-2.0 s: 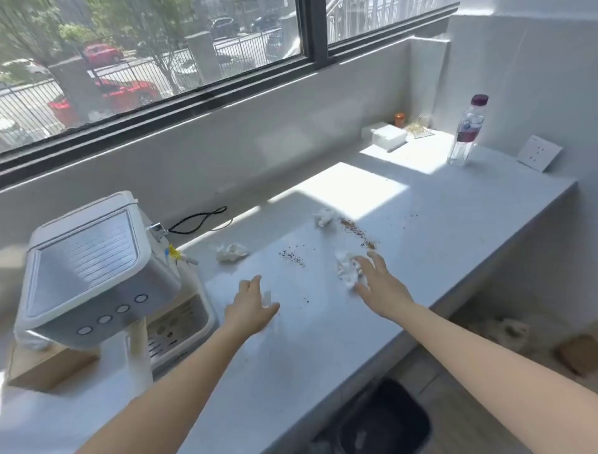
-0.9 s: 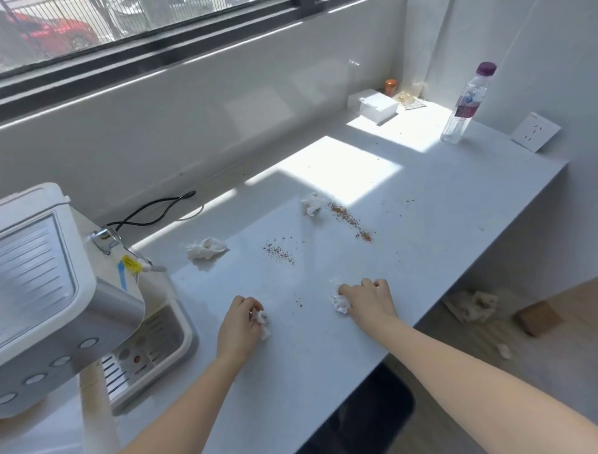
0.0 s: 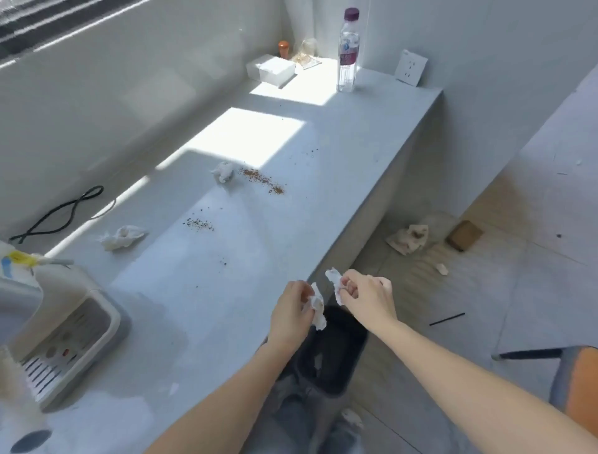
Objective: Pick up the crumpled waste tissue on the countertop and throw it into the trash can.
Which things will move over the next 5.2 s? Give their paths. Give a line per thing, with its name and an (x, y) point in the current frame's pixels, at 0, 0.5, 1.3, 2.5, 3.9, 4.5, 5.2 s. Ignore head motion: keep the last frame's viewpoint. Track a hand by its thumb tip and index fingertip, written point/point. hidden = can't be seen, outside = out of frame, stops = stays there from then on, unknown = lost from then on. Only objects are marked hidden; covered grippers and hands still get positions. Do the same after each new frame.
small crumpled white tissue: (318, 306) (340, 344) hidden hidden hidden hidden hidden
crumpled white tissue: (335, 284) (357, 342) hidden hidden hidden hidden hidden
crumpled white tissue: (122, 238) (122, 238) (122, 238) (122, 238) (135, 234) (203, 235) (306, 279)
crumpled white tissue: (223, 172) (223, 172) (223, 172) (223, 172) (215, 194) (226, 224) (318, 273)
left hand: (311, 300)/(312, 298) (335, 338)/(334, 337) (347, 332)/(331, 309) (185, 251)/(146, 232) (135, 228)/(124, 222) (198, 227)/(200, 229) (309, 277)/(309, 272)
right hand: (342, 287)/(343, 291) (367, 345)/(362, 344) (352, 323)/(353, 301) (246, 230)/(246, 197) (224, 191)/(217, 195) (235, 221)/(225, 217) (322, 266)/(311, 269)

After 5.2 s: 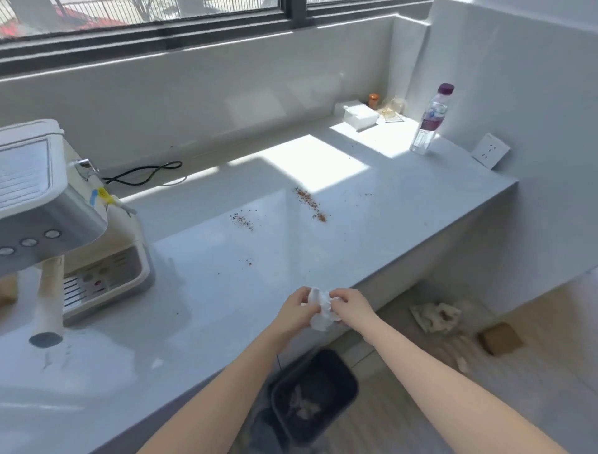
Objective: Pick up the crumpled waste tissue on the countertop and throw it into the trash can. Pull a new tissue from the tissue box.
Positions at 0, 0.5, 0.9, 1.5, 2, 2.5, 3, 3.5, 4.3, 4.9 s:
crumpled white tissue: (316, 307) (336, 364) (316, 389) hidden hidden hidden hidden hidden hidden hidden
crumpled white tissue: (329, 306) (355, 365) (347, 388) hidden hidden hidden hidden hidden hidden hidden
left hand: (319, 306)/(321, 302) (335, 363)/(332, 361) (312, 394)/(316, 394) (323, 377)/(310, 364) (356, 355)/(346, 314) (310, 298)/(286, 254) (126, 279)/(54, 236) outside outside outside
right hand: (335, 301)/(324, 300) (366, 371)/(356, 364) (355, 397)/(352, 390) (337, 382)/(344, 369) (351, 341)/(359, 313) (314, 294)/(316, 253) (123, 296)/(104, 247) outside outside outside

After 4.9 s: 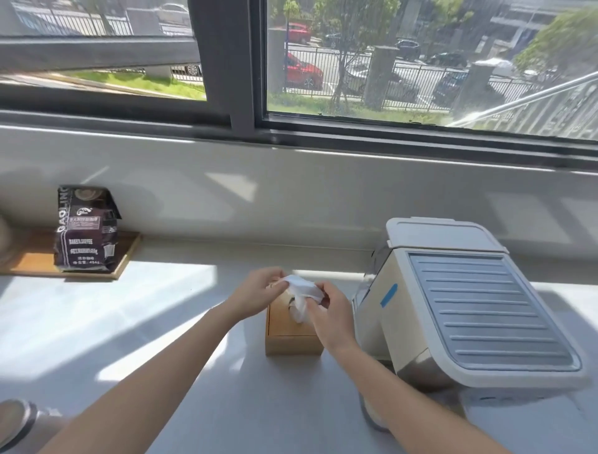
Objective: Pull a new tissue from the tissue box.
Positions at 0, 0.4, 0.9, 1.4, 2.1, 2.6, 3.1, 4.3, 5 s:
white tissue sheet: (301, 293) (300, 299) (298, 302) (292, 301) (297, 288) (294, 318) (295, 336) (299, 313) (293, 290)
wooden tissue box: (293, 328) (287, 338) (287, 340) (290, 348) (294, 348) (286, 363) (265, 349) (293, 351) (289, 343)
left hand: (287, 282)/(289, 289) (289, 277)/(287, 287) (295, 297)/(296, 297) (293, 341)/(291, 309) (296, 343)/(296, 310) (281, 310)/(287, 311) (284, 311)/(278, 318) (286, 323)/(289, 318) (263, 264)/(290, 285)
right hand: (306, 299)/(306, 296) (313, 292)/(313, 292) (306, 296)/(314, 306) (294, 298)/(296, 307) (307, 271)/(305, 281) (301, 284)/(295, 277) (300, 307)/(301, 302) (314, 291)/(308, 293) (304, 259)/(310, 257)

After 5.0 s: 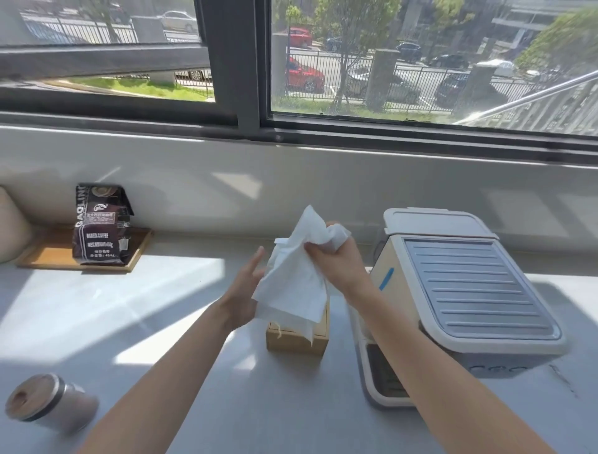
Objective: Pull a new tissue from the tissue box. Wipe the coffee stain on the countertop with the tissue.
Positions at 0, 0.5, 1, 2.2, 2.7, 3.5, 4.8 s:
white tissue sheet: (297, 273) (309, 298) (398, 402) outside outside outside outside
left hand: (269, 251)/(294, 271) (274, 296)/(294, 302) (375, 351)/(384, 339) outside outside outside/(506, 448) outside
right hand: (307, 245)/(312, 244) (330, 262)/(331, 256) (396, 362)/(388, 346) outside outside outside outside

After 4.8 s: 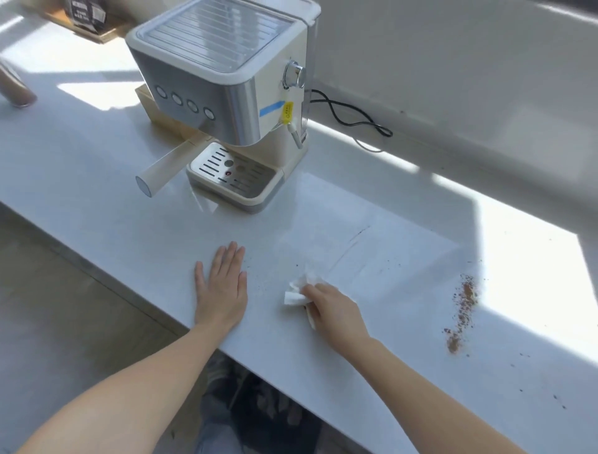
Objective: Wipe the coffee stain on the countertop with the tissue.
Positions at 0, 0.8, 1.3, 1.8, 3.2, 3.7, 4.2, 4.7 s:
white tissue sheet: (304, 293) (332, 225) (329, 266) (325, 236) (306, 288) (282, 326) (352, 314) (561, 392)
left hand: (240, 270)/(238, 245) (240, 271)/(236, 244) (240, 270)/(237, 245) (242, 270)/(239, 246) (243, 273)/(238, 245) (243, 273)/(239, 246) (266, 264)/(271, 245) (380, 273)/(385, 260)
right hand: (314, 303)/(309, 305) (338, 239)/(337, 223) (336, 268)/(332, 266) (328, 234)/(322, 229) (310, 289)/(311, 290) (282, 331)/(283, 332) (356, 308)/(357, 309) (567, 398)/(561, 393)

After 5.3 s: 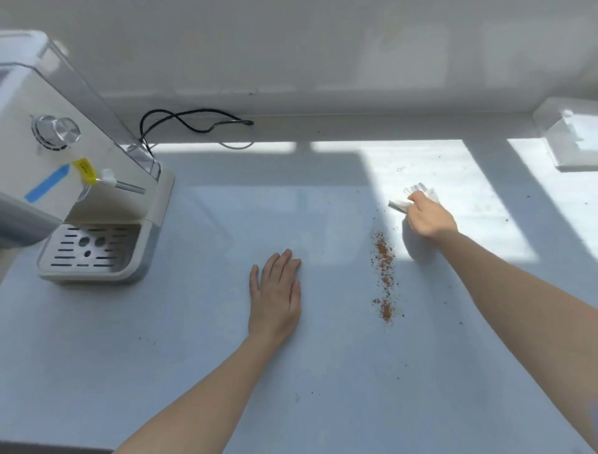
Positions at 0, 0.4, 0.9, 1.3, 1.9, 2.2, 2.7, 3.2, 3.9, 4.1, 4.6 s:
white tissue sheet: (414, 198) (359, 246) (345, 337) (366, 338) (398, 268) (363, 327) (418, 349) (449, 300) (320, 372) (291, 376) (237, 399)
left hand: (292, 279)/(296, 259) (292, 279)/(296, 259) (292, 279)/(295, 259) (292, 279)/(296, 260) (295, 281)/(296, 261) (295, 282)/(295, 261) (293, 281)/(295, 260) (297, 282)/(296, 261) (251, 284)/(256, 258) (195, 311)/(202, 286) (151, 348)/(157, 317)
right hand: (412, 205)/(411, 206) (368, 249)/(361, 251) (353, 342)/(351, 349) (371, 330)/(363, 342) (402, 275)/(397, 279) (372, 328)/(362, 325) (410, 335)/(423, 354) (442, 299)/(440, 306) (326, 368)/(328, 388) (299, 376)/(298, 396) (238, 390)/(238, 411)

